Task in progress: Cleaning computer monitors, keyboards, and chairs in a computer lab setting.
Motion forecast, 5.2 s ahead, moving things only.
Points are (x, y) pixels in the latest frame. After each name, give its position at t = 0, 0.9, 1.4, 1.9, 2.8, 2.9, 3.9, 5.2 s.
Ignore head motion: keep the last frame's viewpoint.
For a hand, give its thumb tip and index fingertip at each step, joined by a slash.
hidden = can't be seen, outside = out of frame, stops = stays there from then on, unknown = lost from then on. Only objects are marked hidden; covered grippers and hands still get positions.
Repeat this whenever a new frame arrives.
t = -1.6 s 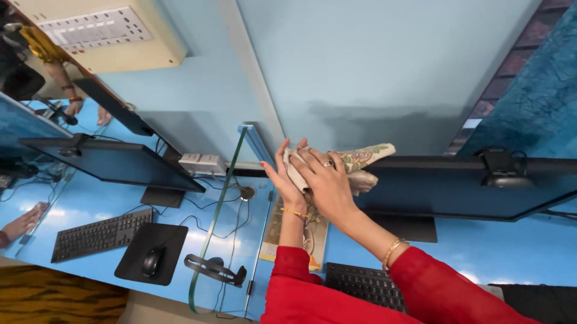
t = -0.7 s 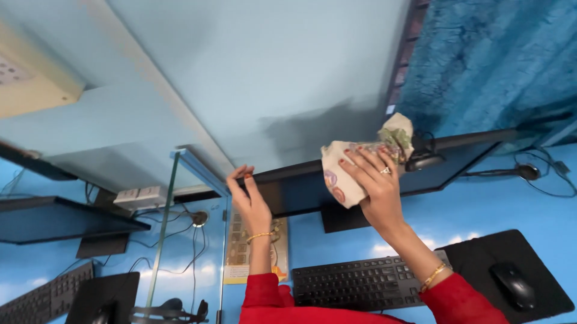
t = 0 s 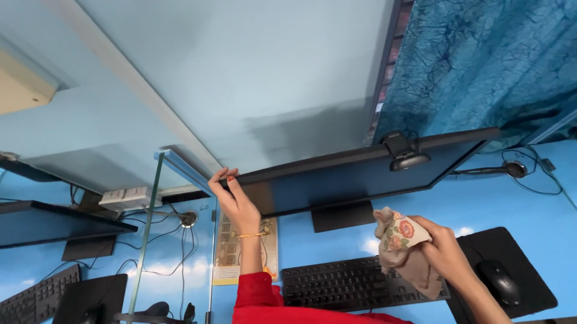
cream floral cloth: (406, 248) (330, 171) (241, 189) (313, 174) (242, 188) (238, 189) (449, 241) (376, 168)
black clip-on webcam: (404, 153) (404, 153) (404, 153) (404, 153) (404, 153) (404, 153) (413, 143) (338, 131)
left hand: (229, 179)/(227, 169) (232, 178)/(229, 169) (209, 194)/(229, 172) (237, 178)/(234, 170) (210, 197)/(232, 173) (209, 201)/(230, 175) (416, 157)/(426, 144) (347, 139)/(345, 121)
right hand: (420, 241)/(403, 219) (338, 192)/(328, 152) (244, 204)/(224, 176) (311, 184)/(307, 157) (239, 196)/(223, 178) (234, 196)/(217, 179) (443, 241)/(445, 216) (370, 174)/(374, 153)

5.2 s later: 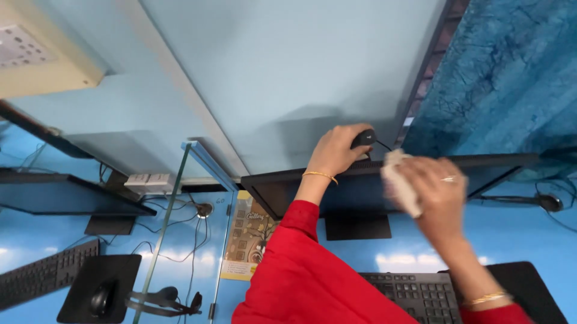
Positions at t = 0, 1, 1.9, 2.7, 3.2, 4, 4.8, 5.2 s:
cream floral cloth: (400, 183) (503, 176) (502, 175) (420, 190) (506, 181) (412, 179) (445, 181) (443, 181)
black clip-on webcam: (364, 140) (382, 154) (389, 162) (386, 173) (388, 167) (370, 136) (385, 145) (388, 168)
left hand: (372, 149)/(373, 130) (387, 177)/(404, 158) (380, 173)/(405, 164) (368, 174)/(385, 165) (392, 186)/(391, 158) (379, 140)/(367, 138) (393, 151)/(381, 141) (388, 184)/(387, 159)
right hand: (393, 188)/(400, 167) (495, 179)/(511, 169) (493, 180)/(510, 169) (404, 198)/(411, 169) (493, 180)/(507, 163) (415, 182)/(418, 159) (432, 186)/(444, 161) (428, 186)/(442, 162)

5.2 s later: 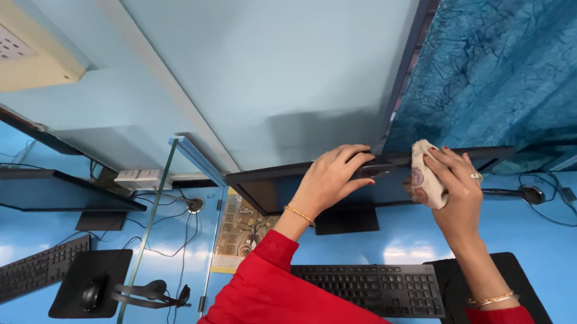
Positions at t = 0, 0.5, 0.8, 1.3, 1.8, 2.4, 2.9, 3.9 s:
cream floral cloth: (426, 176) (442, 207) (389, 202) (387, 200) (395, 200) (387, 204) (455, 185) (490, 163)
black clip-on webcam: (371, 165) (370, 165) (372, 162) (372, 163) (376, 166) (372, 170) (378, 166) (383, 168)
left hand: (371, 181)/(369, 156) (351, 173)/(363, 157) (353, 174)/(362, 146) (356, 174)/(365, 146) (358, 176)/(365, 154) (350, 173)/(371, 148) (352, 170)/(373, 147) (351, 168)/(386, 156)
right hand: (412, 182)/(425, 157) (428, 196)/(425, 171) (391, 187)/(386, 151) (404, 184)/(392, 160) (393, 191)/(385, 159) (390, 193)/(377, 162) (453, 174)/(456, 155) (496, 160)/(485, 149)

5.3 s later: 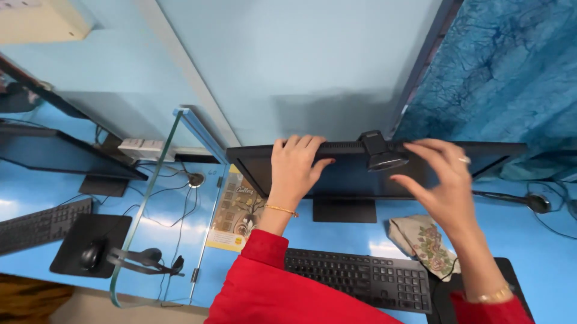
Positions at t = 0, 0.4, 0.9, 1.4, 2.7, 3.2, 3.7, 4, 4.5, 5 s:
cream floral cloth: (421, 243) (421, 243) (421, 243) (421, 243) (405, 222) (347, 164) (293, 138) (240, 148) (257, 143) (316, 152)
black clip-on webcam: (382, 152) (385, 141) (392, 151) (385, 149) (380, 153) stops
left hand: (333, 160)/(325, 141) (329, 155)/(320, 138) (355, 156)/(348, 122) (369, 154)/(385, 129) (320, 165)/(304, 132) (260, 148)/(256, 144) (238, 145)/(247, 130) (235, 146)/(249, 134) (237, 148)/(245, 132) (229, 149)/(245, 134)
right hand: (400, 175)/(412, 149) (384, 157)/(398, 143) (397, 168)/(408, 154) (394, 164)/(402, 151) (412, 232)/(406, 220) (351, 165)/(363, 163) (295, 142)/(307, 128) (249, 152)/(255, 138) (265, 148)/(270, 137) (322, 146)/(327, 130)

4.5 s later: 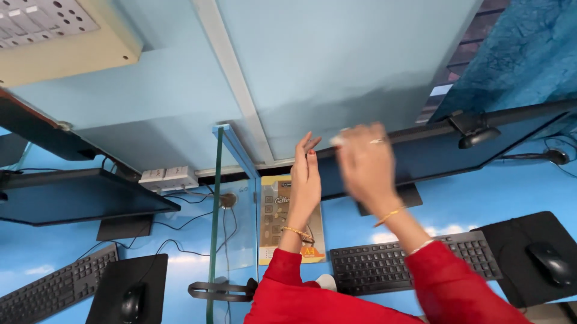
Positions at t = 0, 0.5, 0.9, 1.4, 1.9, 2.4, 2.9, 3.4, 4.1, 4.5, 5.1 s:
cream floral cloth: (341, 141) (405, 139) (305, 159) (342, 201) (340, 204) (411, 217) (463, 214) (465, 219) (352, 231) (337, 239) (344, 225)
left hand: (309, 151)/(308, 134) (303, 154)/(306, 137) (260, 163)/(297, 141) (265, 173)/(300, 167) (304, 164)/(301, 149) (322, 151)/(328, 147) stops
right hand: (343, 146)/(344, 133) (403, 134)/(405, 117) (309, 174)/(305, 155) (321, 217)/(305, 207) (334, 219)/(320, 207) (413, 209)/(396, 192) (477, 193)/(472, 174) (470, 197)/(456, 178) (344, 217)/(324, 206) (329, 218)/(317, 213) (336, 194)/(341, 190)

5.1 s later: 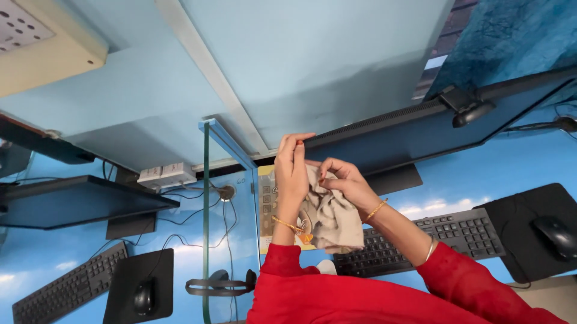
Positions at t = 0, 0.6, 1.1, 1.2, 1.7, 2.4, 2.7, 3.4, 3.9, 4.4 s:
cream floral cloth: (330, 214) (350, 187) (446, 153) (463, 151) (497, 151) (491, 163) (494, 131) (379, 162) (466, 140) (531, 130)
black clip-on webcam: (467, 107) (467, 107) (467, 107) (467, 107) (467, 107) (450, 109) (450, 104) stops
left hand: (298, 144)/(310, 136) (300, 141)/(312, 133) (352, 128)/(353, 118) (368, 124)/(369, 114) (469, 115)/(457, 97) (458, 124)/(462, 89) (440, 132)/(449, 86) (341, 121)/(339, 123) (337, 126)/(336, 128) (339, 127)/(339, 127)
right hand: (321, 184)/(325, 180) (342, 165)/(342, 154) (442, 125)/(430, 113) (459, 122)/(450, 106) (516, 126)/(517, 114) (515, 130)/(516, 122) (525, 101)/(536, 91) (385, 143)/(397, 124) (477, 121)/(487, 101) (546, 109)/(571, 80)

